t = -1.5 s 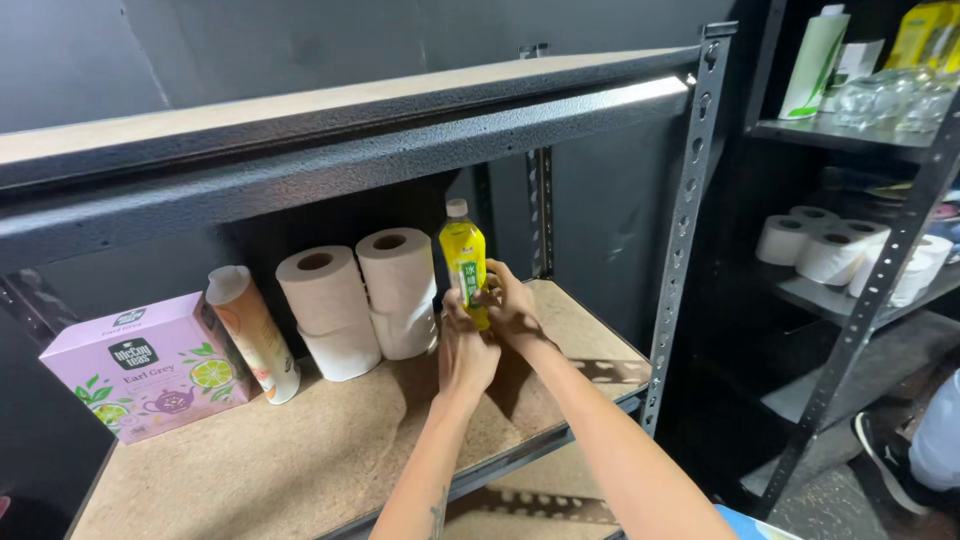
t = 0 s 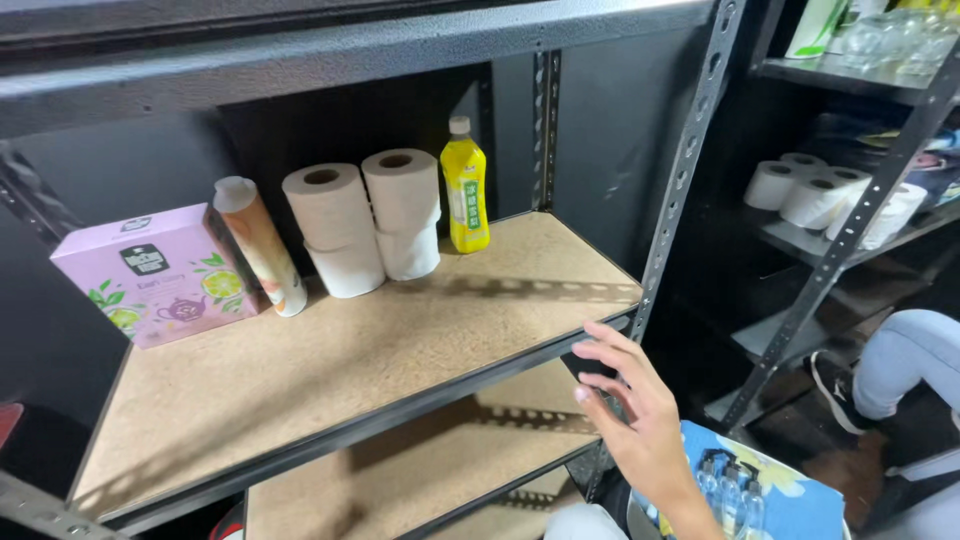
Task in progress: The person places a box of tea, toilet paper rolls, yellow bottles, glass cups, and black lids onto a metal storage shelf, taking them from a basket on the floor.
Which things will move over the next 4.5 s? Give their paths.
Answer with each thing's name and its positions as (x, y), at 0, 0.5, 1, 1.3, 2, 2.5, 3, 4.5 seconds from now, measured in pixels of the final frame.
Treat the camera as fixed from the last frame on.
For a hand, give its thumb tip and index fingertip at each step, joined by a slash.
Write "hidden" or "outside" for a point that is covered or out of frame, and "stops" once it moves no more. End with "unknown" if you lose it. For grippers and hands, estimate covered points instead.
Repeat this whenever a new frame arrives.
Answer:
yellow bottle with white cap: hidden hidden hidden outside outside outside outside (571, 235)
right hand: (580, 389)/(572, 354) (611, 432)/(600, 400) (671, 489)/(666, 463) outside/(751, 521) outside outside outside (558, 274)/(573, 238)

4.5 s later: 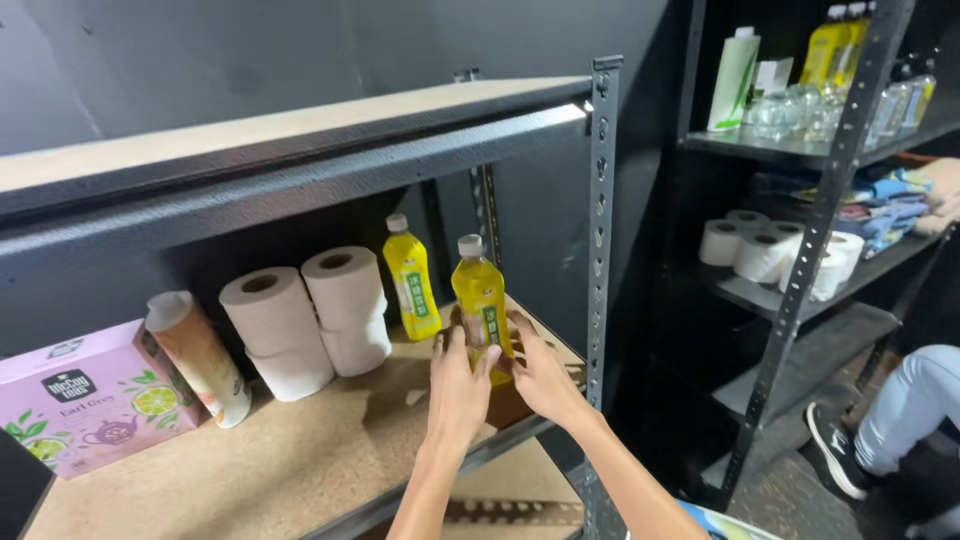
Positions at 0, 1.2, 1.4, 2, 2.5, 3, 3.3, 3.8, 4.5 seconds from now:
yellow bottle with white cap: (411, 282) (414, 282) (411, 281) (404, 281) (404, 262) stops
yellow bottle with white cap: (482, 312) (448, 272) (446, 271) (436, 273) (443, 257) stops
left hand: (501, 337)/(466, 319) (436, 345)/(418, 301) (439, 345)/(417, 300) (433, 342)/(405, 300) (507, 381)/(498, 329) outside outside outside outside
right hand: (487, 348)/(505, 309) (448, 311)/(456, 274) (448, 310)/(452, 270) (441, 310)/(450, 269) (517, 352)/(507, 321) outside outside outside outside

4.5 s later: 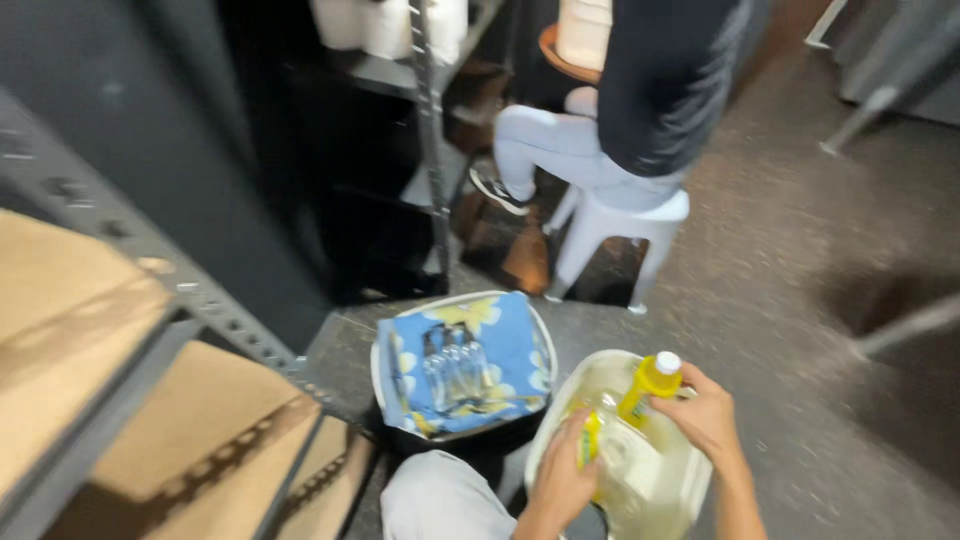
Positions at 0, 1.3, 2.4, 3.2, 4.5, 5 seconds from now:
yellow bottle with white cap: (650, 390) outside outside outside outside outside
left hand: (597, 464)/(587, 411) outside outside outside unknown
right hand: (652, 401)/(664, 370) outside outside outside outside (490, 413)/(489, 387)

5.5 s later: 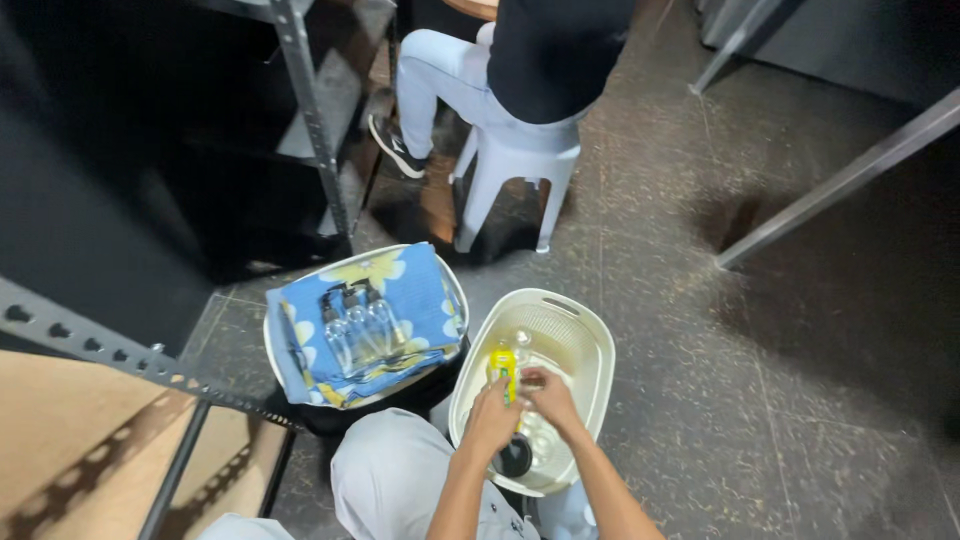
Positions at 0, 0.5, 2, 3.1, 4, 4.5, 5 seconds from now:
yellow bottle with white cap: (502, 378) (504, 367) (148, 402) hidden outside outside outside
left hand: (518, 400)/(507, 378) (502, 421)/(496, 420) (189, 459)/(21, 440) unknown
right hand: (522, 393)/(519, 375) (502, 393)/(519, 373) (222, 447)/(244, 322) unknown

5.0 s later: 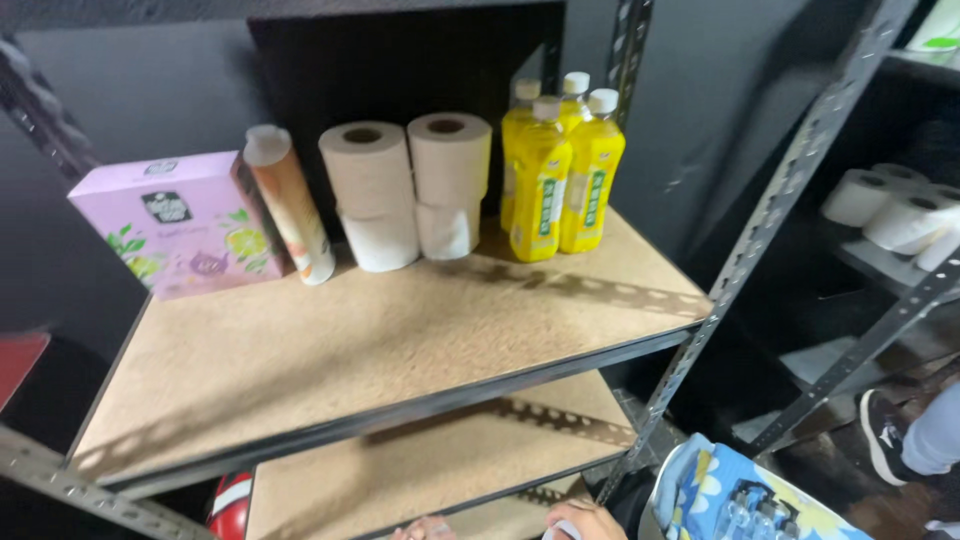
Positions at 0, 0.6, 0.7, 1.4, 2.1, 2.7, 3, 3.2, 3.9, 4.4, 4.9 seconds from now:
right hand: (555, 526)/(547, 519) (553, 514)/(554, 512) (558, 511)/(560, 512) (593, 500)/(591, 499) outside outside outside outside outside outside outside

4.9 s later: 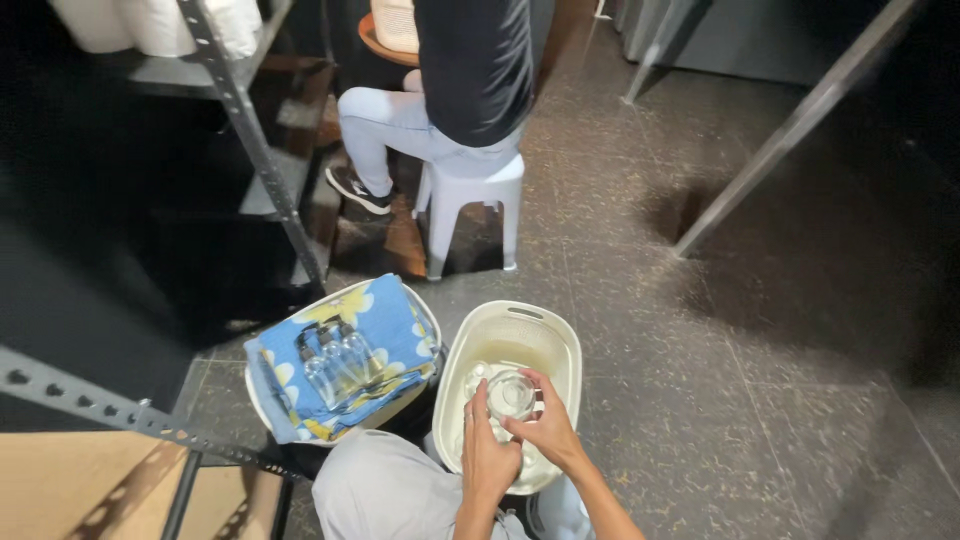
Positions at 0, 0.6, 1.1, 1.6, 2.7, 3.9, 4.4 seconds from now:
clear round glass cup: (511, 395) outside hidden hidden hidden hidden hidden
left hand: (514, 431)/(482, 382) outside unknown
right hand: (504, 420)/(516, 374) outside/(205, 481) unknown

